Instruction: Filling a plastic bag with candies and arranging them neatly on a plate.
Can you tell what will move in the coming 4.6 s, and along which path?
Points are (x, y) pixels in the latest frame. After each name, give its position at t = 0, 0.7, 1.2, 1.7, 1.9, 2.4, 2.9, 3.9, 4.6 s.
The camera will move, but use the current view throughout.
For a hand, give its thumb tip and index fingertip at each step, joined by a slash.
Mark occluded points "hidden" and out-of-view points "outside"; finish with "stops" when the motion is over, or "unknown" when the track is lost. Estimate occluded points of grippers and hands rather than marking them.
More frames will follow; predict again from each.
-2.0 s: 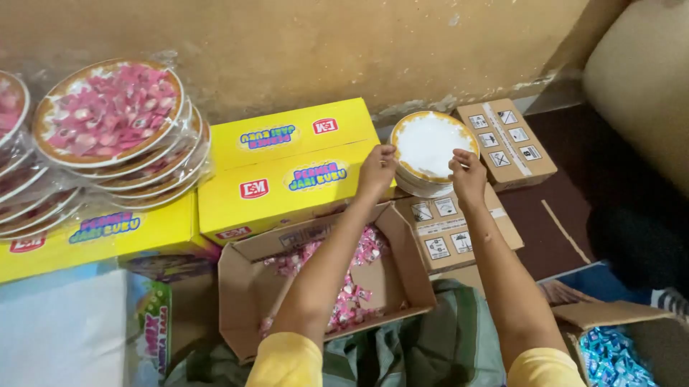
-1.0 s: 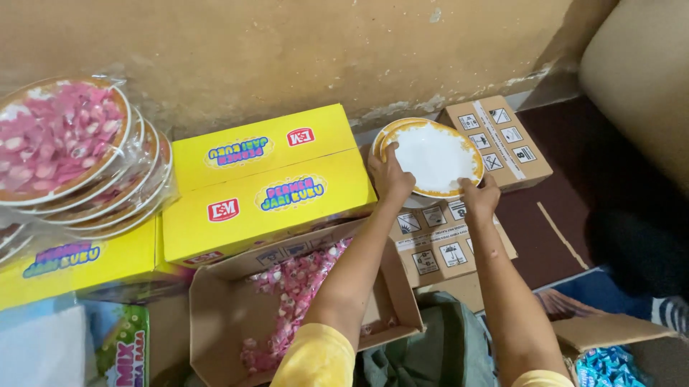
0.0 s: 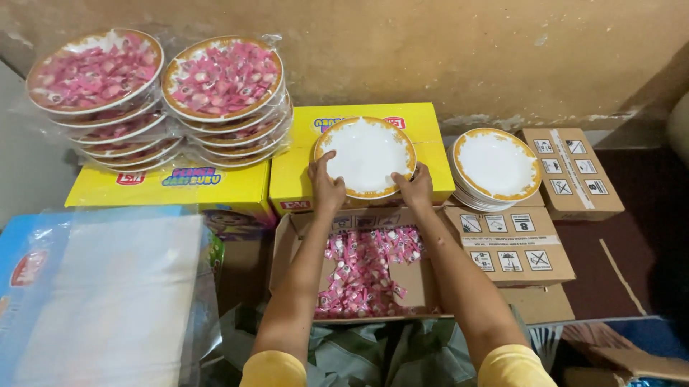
clear plastic bag: hidden hidden (121, 268) (146, 282) (183, 282) (309, 239) (362, 204) (369, 226) (365, 237)
left hand: (339, 180)/(334, 154) (304, 181)/(293, 155) (128, 281)/(116, 259) (132, 278)/(137, 275) (130, 260)/(131, 256) (255, 219)/(210, 188) (307, 221)/(305, 214) (320, 250)/(296, 234) (322, 249)/(315, 242)
right hand: (393, 175)/(416, 165) (378, 156)/(397, 137) (162, 298)/(149, 266) (168, 285)/(170, 277) (195, 246)/(232, 210) (355, 188)/(351, 181) (427, 192)/(399, 193) (421, 258)/(430, 233) (426, 261)/(444, 238)

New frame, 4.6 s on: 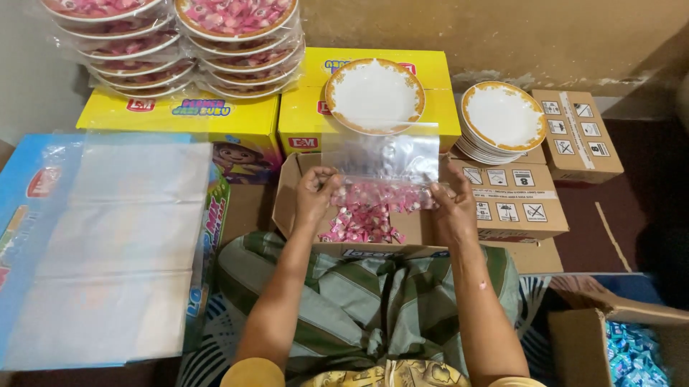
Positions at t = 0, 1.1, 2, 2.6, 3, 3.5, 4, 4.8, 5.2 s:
clear plastic bag: (380, 164) (379, 174) (376, 214) (373, 212) (360, 202) (359, 207) (365, 210) (370, 207) (374, 210)
left hand: (337, 177)/(331, 171) (353, 189)/(346, 174) (349, 185)/(342, 180) (352, 199)/(338, 177) (342, 187)/(339, 180) (337, 186)/(336, 178) (340, 179)/(324, 163) (338, 176)/(340, 169) (344, 179)/(340, 171)
right hand: (437, 185)/(456, 166) (428, 188)/(431, 179) (415, 186)/(418, 179) (412, 199)/(416, 173) (411, 183)/(411, 177) (395, 178)/(399, 180) (386, 187)/(390, 183) (408, 187)/(402, 183) (394, 201)/(396, 191)

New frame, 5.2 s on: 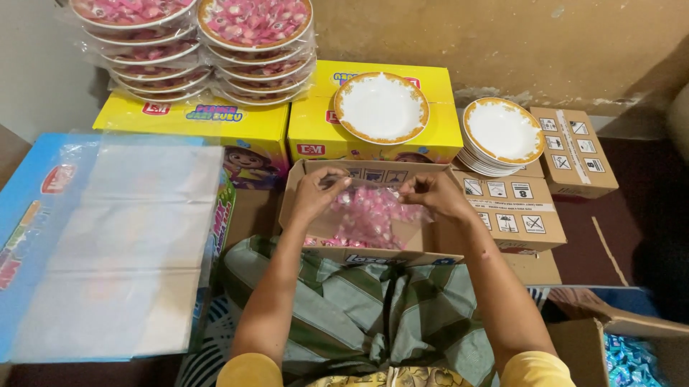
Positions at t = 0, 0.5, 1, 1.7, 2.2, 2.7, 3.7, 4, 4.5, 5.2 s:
clear plastic bag: (377, 213) (377, 208) (380, 213) (372, 214) (369, 212) (372, 209) (369, 206) (369, 206) (368, 204) (371, 196)
left hand: (349, 182)/(345, 175) (345, 176)/(345, 173) (349, 178)/(351, 176) (349, 183)/(350, 179) (342, 180)/(348, 174) (352, 184)/(348, 171) (344, 185)/(343, 181) (329, 188)/(330, 180) (325, 190)/(327, 178) (332, 174)/(333, 165)
right hand: (397, 205)/(399, 195) (402, 194)/(399, 187) (385, 196)/(382, 189) (388, 199)/(385, 192) (384, 194)/(377, 193) (372, 191)/(381, 187) (397, 194)/(398, 193) (408, 188)/(405, 188) (419, 180)/(411, 181) (422, 169)/(418, 168)

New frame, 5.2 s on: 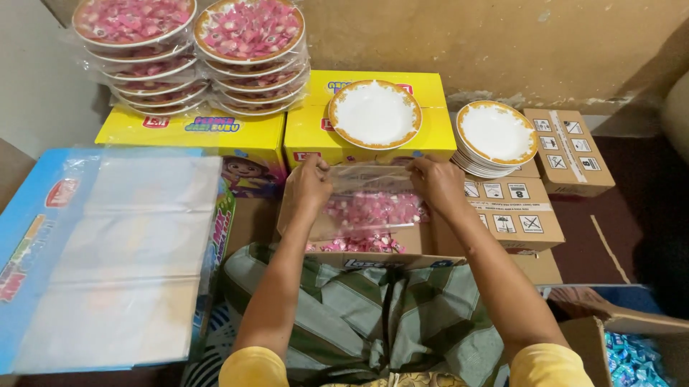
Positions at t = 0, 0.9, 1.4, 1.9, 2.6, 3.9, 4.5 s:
clear plastic bag: (366, 200) (365, 208) (378, 115) (382, 52) (385, 97) (377, 116) (367, 113)
left hand: (326, 180)/(328, 171) (320, 185)/(319, 174) (326, 67)/(335, 65) (326, 84)/(339, 54) (328, 132)/(335, 112) (318, 140)/(319, 129) (319, 134)/(320, 124)
right hand: (415, 172)/(411, 171) (413, 179)/(408, 180) (438, 96)/(427, 72) (443, 88)/(432, 57) (419, 131)/(410, 118) (430, 160)/(428, 153) (384, 157)/(384, 165)

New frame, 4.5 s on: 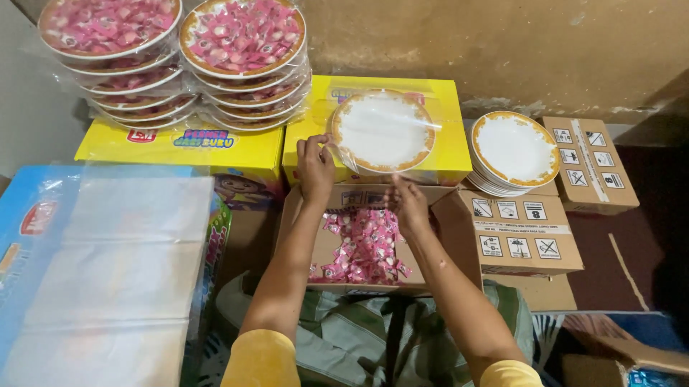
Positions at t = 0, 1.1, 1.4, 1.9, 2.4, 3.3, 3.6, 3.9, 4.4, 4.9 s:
white plate with gold rim: (383, 132) (383, 132) (383, 132) (383, 132) (383, 132) (383, 132) (383, 132) (385, 134) (446, 228) (404, 225)
left hand: (325, 151)/(326, 141) (344, 158)/(347, 147) (338, 160)/(344, 153) (337, 171)/(352, 162) (329, 161)/(349, 139) (336, 155)/(346, 131) (341, 154)/(352, 130) (336, 155)/(345, 130) (337, 158)/(347, 133) (345, 161)/(356, 143)
right hand: (396, 176)/(396, 185) (366, 163)/(367, 156) (391, 156)/(388, 152) (419, 137)/(411, 146) (437, 146)/(423, 139) (438, 159)/(438, 145) (419, 172)/(426, 168) (409, 161)/(415, 162) (493, 242)/(486, 227) (459, 229)/(458, 209)

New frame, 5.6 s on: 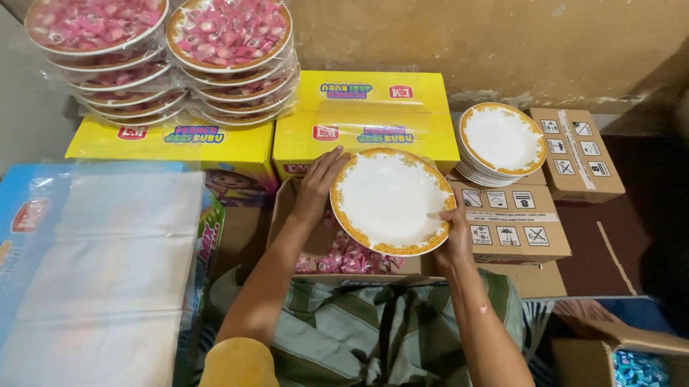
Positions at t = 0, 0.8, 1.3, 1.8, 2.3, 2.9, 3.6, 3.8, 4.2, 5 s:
white plate with gold rim: (393, 202) (386, 205) (387, 206) (387, 178) (384, 180) (382, 175) (380, 169) (379, 170) (378, 170) (370, 174)
clear plastic bag: (375, 131) (366, 130) (366, 127) (368, 120) (365, 118) (363, 120) (361, 117) (362, 117) (361, 118) (356, 122)
left hand: (340, 173)/(348, 155) (331, 164)/(331, 143) (344, 162)/(345, 150) (341, 154)/(344, 139) (331, 152)/(334, 141) (324, 154)/(331, 148) (325, 150)/(326, 141) (322, 151)/(316, 135) (328, 153)/(304, 142) (323, 150)/(321, 149)
right hand: (440, 213)/(451, 186) (435, 213)/(436, 195) (433, 218)/(435, 200) (432, 196)/(430, 186) (427, 200)/(433, 187) (424, 193)/(429, 180) (424, 182)/(422, 176) (422, 185)/(422, 176) (421, 186)/(423, 177) (436, 160)/(429, 160)

